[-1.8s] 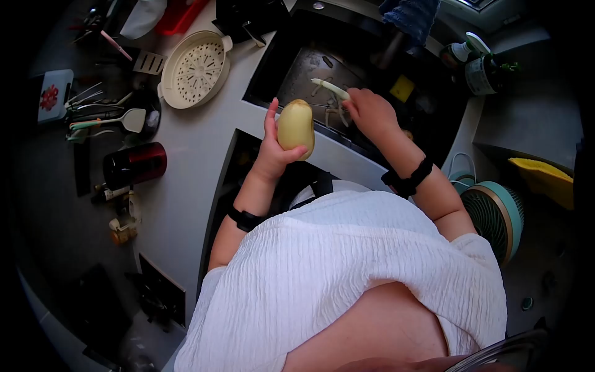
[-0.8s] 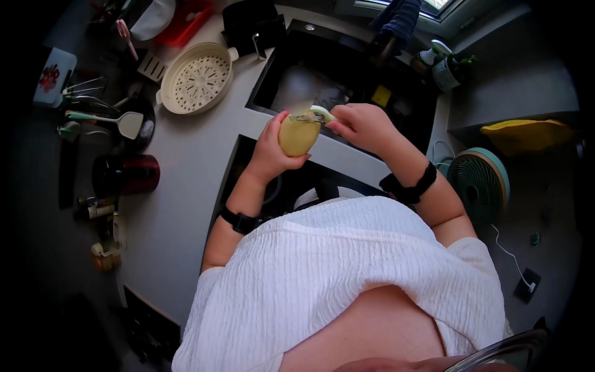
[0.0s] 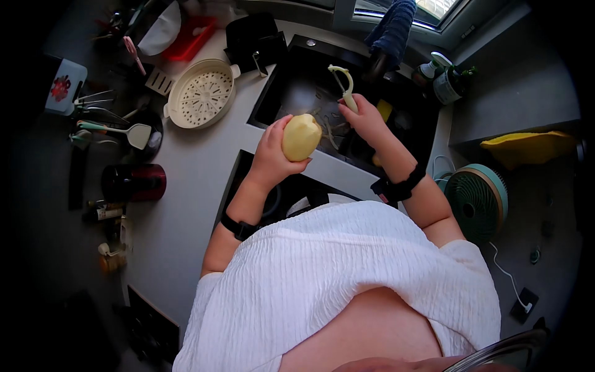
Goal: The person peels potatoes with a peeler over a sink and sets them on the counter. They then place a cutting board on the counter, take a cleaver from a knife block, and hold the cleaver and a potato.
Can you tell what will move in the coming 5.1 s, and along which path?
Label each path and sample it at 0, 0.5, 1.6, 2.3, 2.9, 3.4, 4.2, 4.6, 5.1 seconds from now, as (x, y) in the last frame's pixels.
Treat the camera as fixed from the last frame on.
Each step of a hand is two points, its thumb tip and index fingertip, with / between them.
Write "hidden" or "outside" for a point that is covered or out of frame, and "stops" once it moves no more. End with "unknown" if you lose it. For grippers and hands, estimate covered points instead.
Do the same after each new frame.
pale peeled potato: (301, 138) (304, 122) (298, 129) (294, 129) (297, 125) (299, 131) (304, 131) stops
pale green vegetable peeler: (348, 87) (323, 108) (323, 115) (332, 90) (324, 107) (321, 116) (336, 107) (324, 116) (331, 99)
left hand: (307, 160)/(289, 116) (309, 137)/(291, 105) (309, 148)/(289, 111) (305, 151)/(286, 113) (307, 145)/(289, 110) (310, 151)/(293, 114) (312, 151)/(300, 114) stops
right hand: (338, 105)/(341, 102) (335, 117)/(338, 117) (337, 125)/(333, 122) (339, 105)/(344, 107) (338, 116)/(341, 114) (330, 126)/(330, 126) (345, 116)/(348, 119) (337, 127)/(335, 126) (338, 109)/(343, 109)

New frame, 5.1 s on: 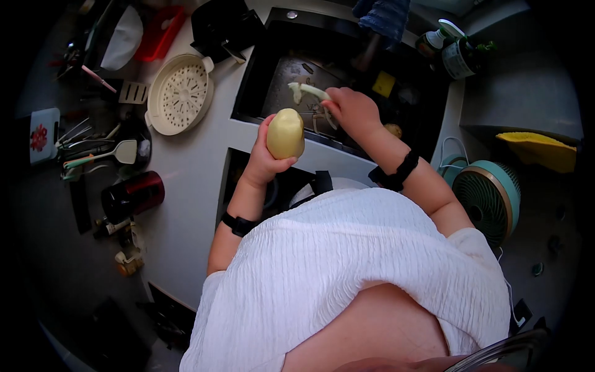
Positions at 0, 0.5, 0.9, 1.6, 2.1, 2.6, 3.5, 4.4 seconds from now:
pale peeled potato: (285, 134) (290, 130) (291, 135) (302, 140) (291, 123) (303, 135) (291, 131) (293, 133)
pale green vegetable peeler: (314, 91) (302, 115) (323, 93) (319, 103) (307, 131) (338, 101) (306, 108) (309, 111)
left hand: (295, 159)/(278, 114) (299, 151)/(282, 112) (298, 159)/(284, 115) (297, 156)/(303, 123) (267, 114)/(296, 108) (283, 122)/(311, 118) (271, 119)/(299, 117) (270, 119)/(301, 118)
right hand: (323, 104)/(331, 100) (316, 129)/(313, 127) (328, 107)/(333, 112) (331, 113)/(336, 113) (320, 136)/(322, 131) (344, 106)/(352, 106) (318, 113)/(325, 110) (319, 117)/(323, 110)

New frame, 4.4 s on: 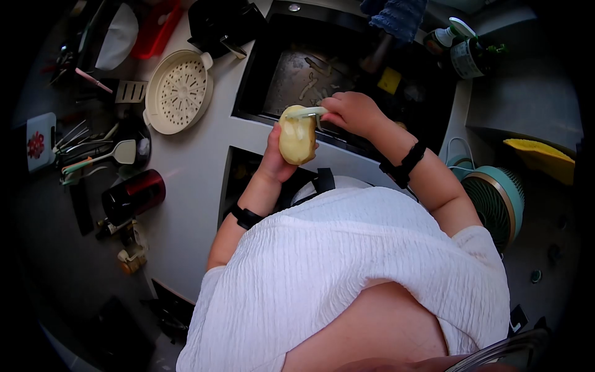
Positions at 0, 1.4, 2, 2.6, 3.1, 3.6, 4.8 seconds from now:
pale peeled potato: (297, 135) (280, 123) (296, 137) (284, 127) (295, 136) (290, 129) (292, 136)
pale green vegetable peeler: (313, 112) (301, 151) (328, 81) (307, 148) (311, 111) (310, 125) (300, 94)
left hand: (272, 121)/(305, 118) (258, 119)/(288, 107) (278, 130)/(302, 119) (270, 126)/(289, 112) (282, 135)/(300, 119) (268, 123)/(292, 114) (278, 131)/(289, 114)
right hand: (323, 119)/(327, 111) (317, 152)/(316, 143) (335, 91)/(343, 91) (324, 147)/(321, 137) (327, 115)/(330, 107) (326, 135)/(324, 126) (299, 133)/(307, 101)

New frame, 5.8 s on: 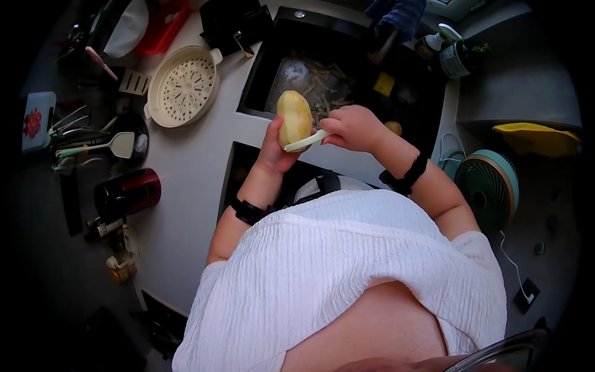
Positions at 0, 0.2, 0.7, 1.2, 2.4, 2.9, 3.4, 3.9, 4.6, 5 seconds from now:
pale peeled potato: (294, 120) (297, 134) (303, 130) (301, 122) (315, 122) (308, 121) (308, 120) (311, 126) (309, 122) (307, 114)
pale green vegetable peeler: (310, 140) (318, 82) (336, 100) (334, 92) (323, 81) (326, 113) (326, 83) (325, 88) (326, 113) (321, 103)
left hand: (276, 113)/(303, 111) (283, 126)/(306, 120) (312, 141)/(297, 109) (283, 113)/(308, 105) (295, 107)/(323, 111) (275, 107)/(319, 106) (281, 105)/(320, 105) (287, 114)/(322, 114) (288, 107)/(312, 109) (286, 102)/(310, 102)
right hand: (324, 141)/(327, 131) (327, 93)/(337, 93) (349, 117)/(352, 115) (347, 108)/(348, 105) (338, 90)/(342, 86) (342, 119)/(341, 113) (337, 98)/(344, 98) (340, 102)/(343, 100) (339, 115)/(346, 110) (333, 107)/(335, 99)

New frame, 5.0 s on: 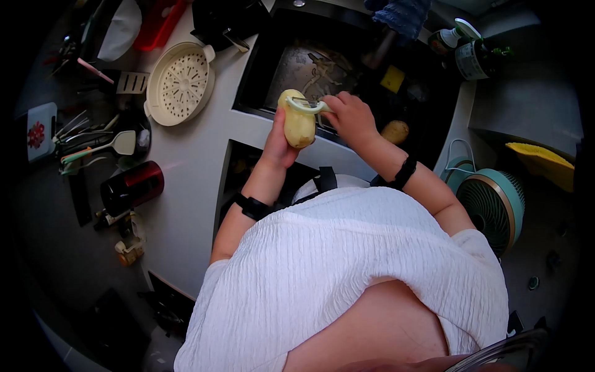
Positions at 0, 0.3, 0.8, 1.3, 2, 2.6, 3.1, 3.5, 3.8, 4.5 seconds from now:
pale peeled potato: (297, 119) (292, 115) (291, 116) (292, 111) (281, 139) (288, 134) (284, 135) (290, 134) (285, 125) (281, 129)
pale green vegetable peeler: (311, 108) (320, 85) (337, 82) (337, 76) (304, 115) (305, 107) (309, 105) (327, 77) (300, 121) (323, 86)
left hand: (274, 107)/(301, 106) (274, 108)/(289, 102) (290, 112)/(278, 100) (277, 125)/(279, 96) (290, 141)/(300, 115) (293, 130)/(301, 113) (301, 144)/(281, 114) (308, 152)/(286, 116) (304, 140)/(278, 110) (300, 139)/(271, 110)
right hand: (324, 113)/(327, 104) (313, 114)/(320, 95) (320, 97)/(320, 93) (319, 100)/(312, 81) (323, 123)/(323, 115) (320, 117)/(328, 110) (325, 117)/(331, 111) (337, 93)/(343, 93) (321, 130)/(322, 121) (325, 107)/(326, 105)

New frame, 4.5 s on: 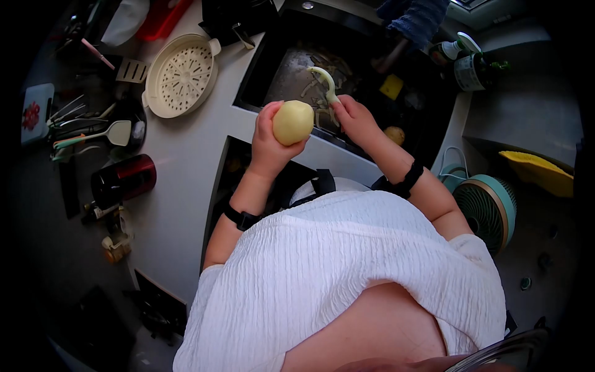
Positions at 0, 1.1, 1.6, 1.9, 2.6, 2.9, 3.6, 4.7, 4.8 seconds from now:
pale peeled potato: (293, 123) (291, 106) (285, 124) (264, 142) (199, 154) (202, 137) (202, 144) stops
pale green vegetable peeler: (329, 87) (331, 90) (349, 79) (354, 100) (390, 151) (406, 183) (423, 172) (422, 153) (417, 146)
brown unpeeled potato: (394, 136) (394, 136) (394, 136) (394, 136) (394, 136) (394, 136) (394, 136) (372, 126) (361, 126)
left hand: (305, 137)/(280, 105) (298, 127)/(284, 82) (294, 151)/(283, 92) (290, 161)/(250, 113) (212, 160)/(185, 145) (212, 146)/(190, 124) (375, 147)/(369, 129) (380, 121)/(376, 114) (359, 111)/(368, 115)
right hand: (330, 108)/(330, 106) (309, 140)/(310, 96) (333, 108)/(331, 92) (345, 124)/(342, 113) (381, 165)/(380, 158) (397, 194)/(395, 187) (414, 184)/(412, 177) (414, 167)/(411, 159) (411, 160)/(406, 153)

